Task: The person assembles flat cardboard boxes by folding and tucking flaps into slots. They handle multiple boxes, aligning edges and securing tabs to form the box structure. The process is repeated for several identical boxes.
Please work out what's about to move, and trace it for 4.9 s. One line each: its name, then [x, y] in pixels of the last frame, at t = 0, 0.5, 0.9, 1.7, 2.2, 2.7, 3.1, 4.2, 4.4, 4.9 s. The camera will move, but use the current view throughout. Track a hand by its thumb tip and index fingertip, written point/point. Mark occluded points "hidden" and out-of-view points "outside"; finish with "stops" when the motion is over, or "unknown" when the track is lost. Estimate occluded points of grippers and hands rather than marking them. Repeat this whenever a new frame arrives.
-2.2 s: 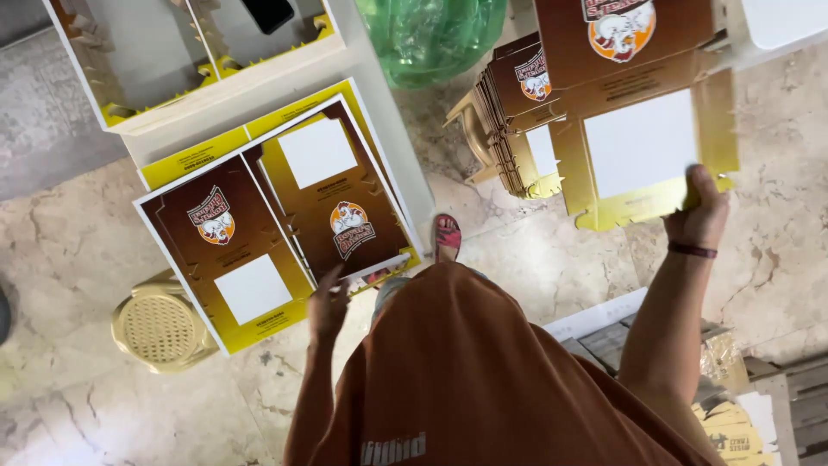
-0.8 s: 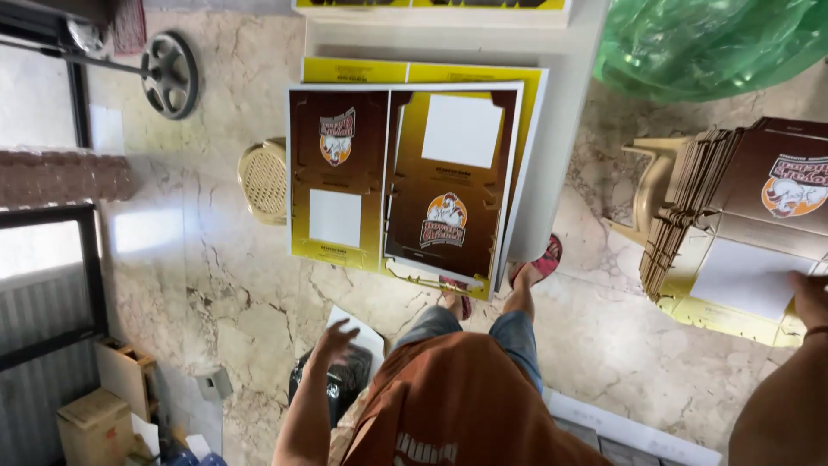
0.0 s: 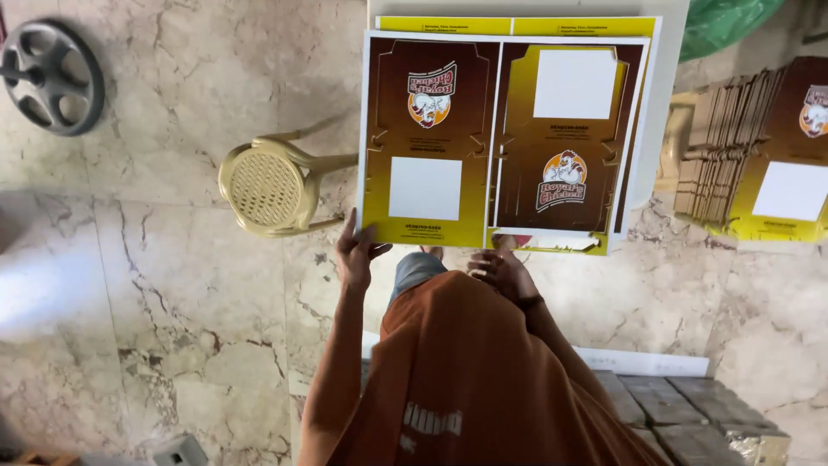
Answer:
die-cut cardboard offcut frame: [494, 145] [495, 148] [502, 157] [501, 164] [506, 161] [507, 158] [505, 165] [496, 171] [497, 170] [493, 163]
left hand: [371, 229]/[352, 211] [457, 218]/[446, 176] [492, 224]/[479, 166] [466, 212]/[482, 186] [461, 226]/[481, 188] [464, 224]/[485, 194] [456, 219]/[491, 189] [453, 220]/[485, 186] [469, 231]/[482, 184] [458, 224]/[482, 180]
right hand: [483, 257]/[472, 253] [477, 233]/[477, 243] [492, 240]/[494, 250] [489, 238]/[481, 249] [482, 229]/[499, 230] [487, 216]/[501, 235] [491, 213]/[503, 233] [478, 240]/[483, 241] [472, 241]/[464, 252] [473, 239]/[472, 249]

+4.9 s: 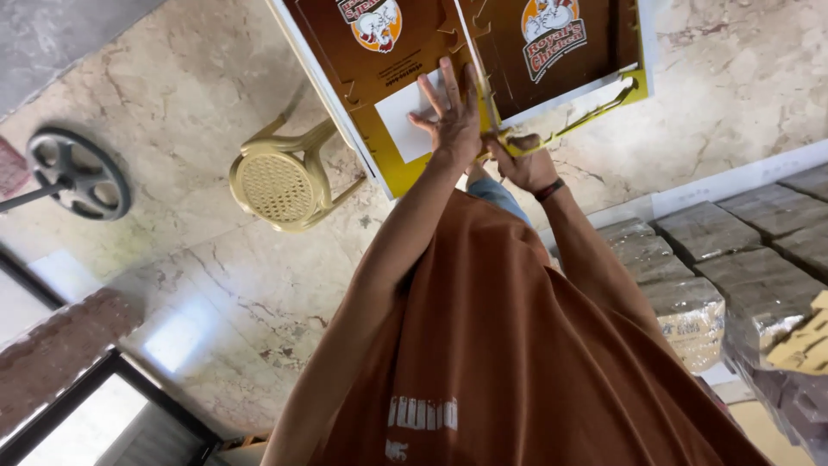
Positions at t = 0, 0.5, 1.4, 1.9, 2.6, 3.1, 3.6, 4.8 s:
die-cut cardboard offcut frame: [472, 45] [475, 55] [473, 79] [482, 81] [489, 99] [489, 98] [480, 102] [471, 18]
left hand: [467, 135]/[471, 72] [465, 140]/[473, 73] [405, 148]/[459, 148] [391, 151]/[448, 157] [391, 145]/[445, 133] [378, 136]/[439, 138] [379, 137]/[441, 137] [381, 118]/[337, 85]
right hand: [488, 145]/[492, 155] [491, 147]/[488, 173] [433, 177]/[430, 186] [407, 181]/[402, 198] [382, 184]/[378, 184] [386, 178]/[378, 183] [373, 181]/[359, 214] [629, 49]/[676, 15]

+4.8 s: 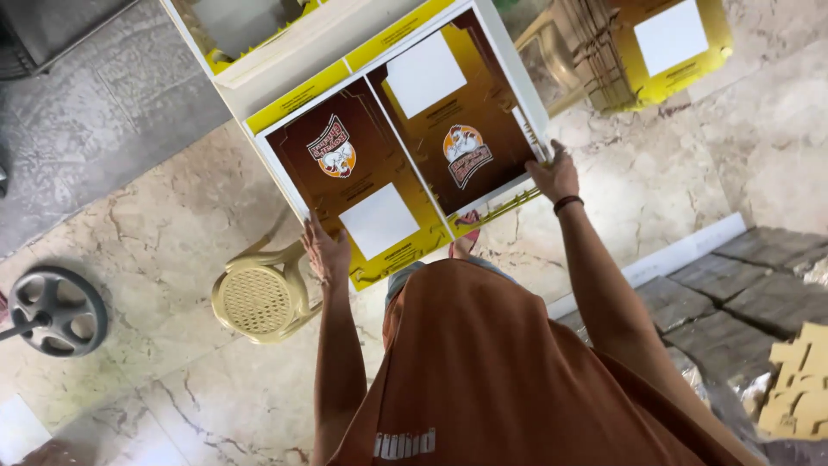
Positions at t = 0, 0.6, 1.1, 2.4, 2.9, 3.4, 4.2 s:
left hand: [343, 229]/[307, 208] [325, 228]/[308, 192] [318, 228]/[323, 199] [321, 227]/[324, 196] [329, 214]/[324, 194] [326, 221]/[325, 196] [323, 220]/[326, 191]
right hand: [526, 166]/[552, 143] [519, 124]/[502, 89] [526, 98]/[503, 89] [543, 114]/[521, 102] [530, 123]/[511, 100] [539, 120]/[521, 105] [557, 106]/[526, 92]

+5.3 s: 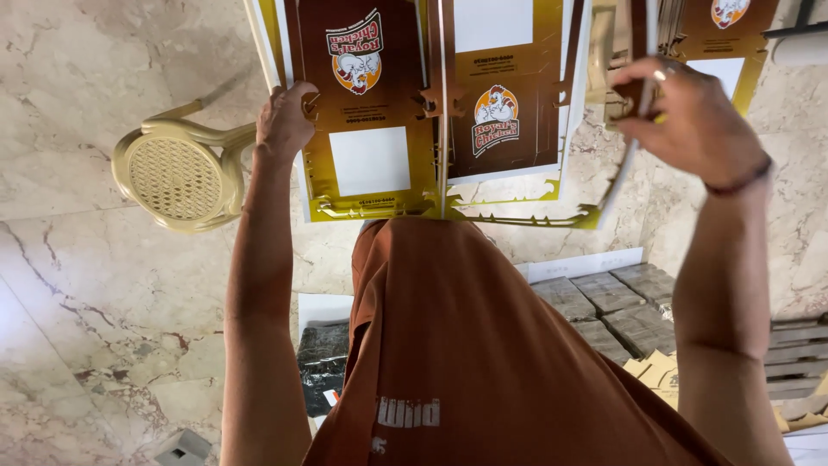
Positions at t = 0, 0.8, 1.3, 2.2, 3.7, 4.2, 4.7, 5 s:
left hand: [310, 117]/[316, 88] [310, 118]/[315, 90] [306, 119]/[314, 87] [300, 126]/[311, 80] [295, 117]/[303, 79] stops
right hand: [617, 129]/[616, 84] [632, 112]/[632, 74] [597, 116]/[588, 87] [576, 101]/[560, 62] [565, 101]/[555, 72] [577, 104]/[565, 71] [589, 110]/[587, 69] [600, 108]/[599, 63]

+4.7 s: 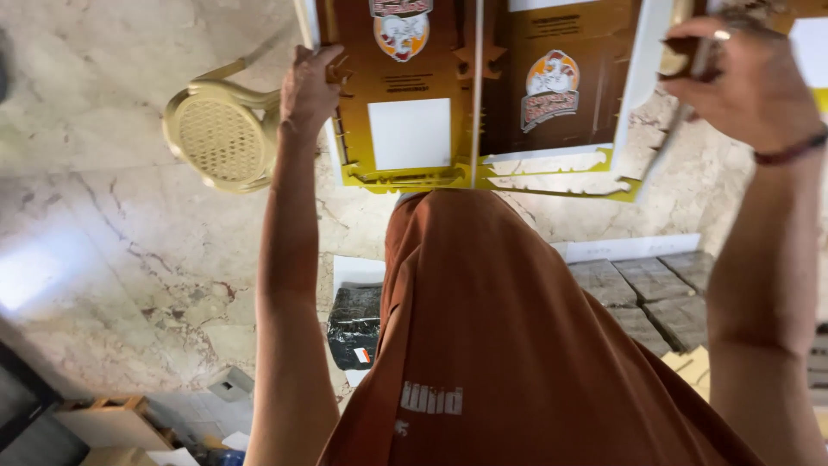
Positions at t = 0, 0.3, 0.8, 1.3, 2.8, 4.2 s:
die-cut cardboard offcut frame: [477, 65] [481, 61] [478, 69] [481, 64] [477, 58] outside
left hand: [331, 89]/[341, 46] [332, 90]/[341, 45] [329, 94]/[340, 53] [326, 92]/[338, 53] [335, 98]/[340, 51] outside
right hand: [663, 86]/[667, 36] [677, 84]/[684, 30] [697, 104]/[709, 44] [732, 65]/[755, 1] [627, 81]/[621, 32] outside

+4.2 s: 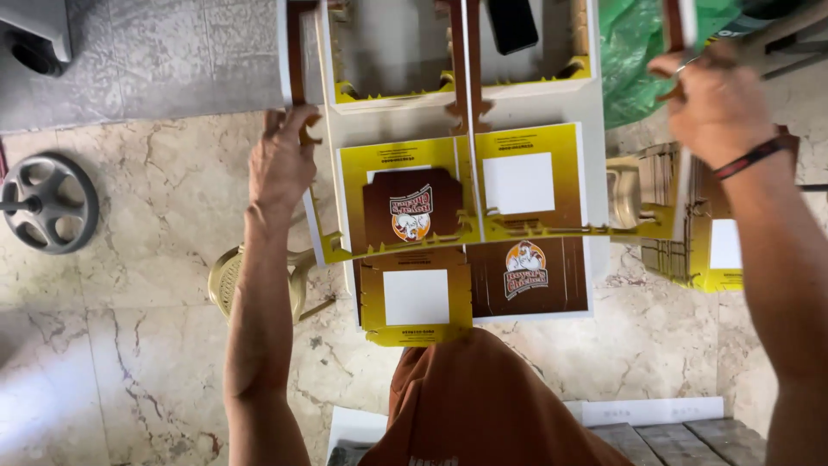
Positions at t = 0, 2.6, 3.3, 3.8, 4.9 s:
die-cut cardboard offcut frame: [468, 84] outside [466, 8] stops
left hand: [307, 151]/[320, 116] [338, 10]/outside [376, 287]/[338, 262] [394, 316]/[363, 292] [346, 223]/[332, 204]
right hand: [674, 104]/[651, 70] outside [494, 295]/[501, 272] [476, 341]/[471, 304] [469, 272]/[476, 264]

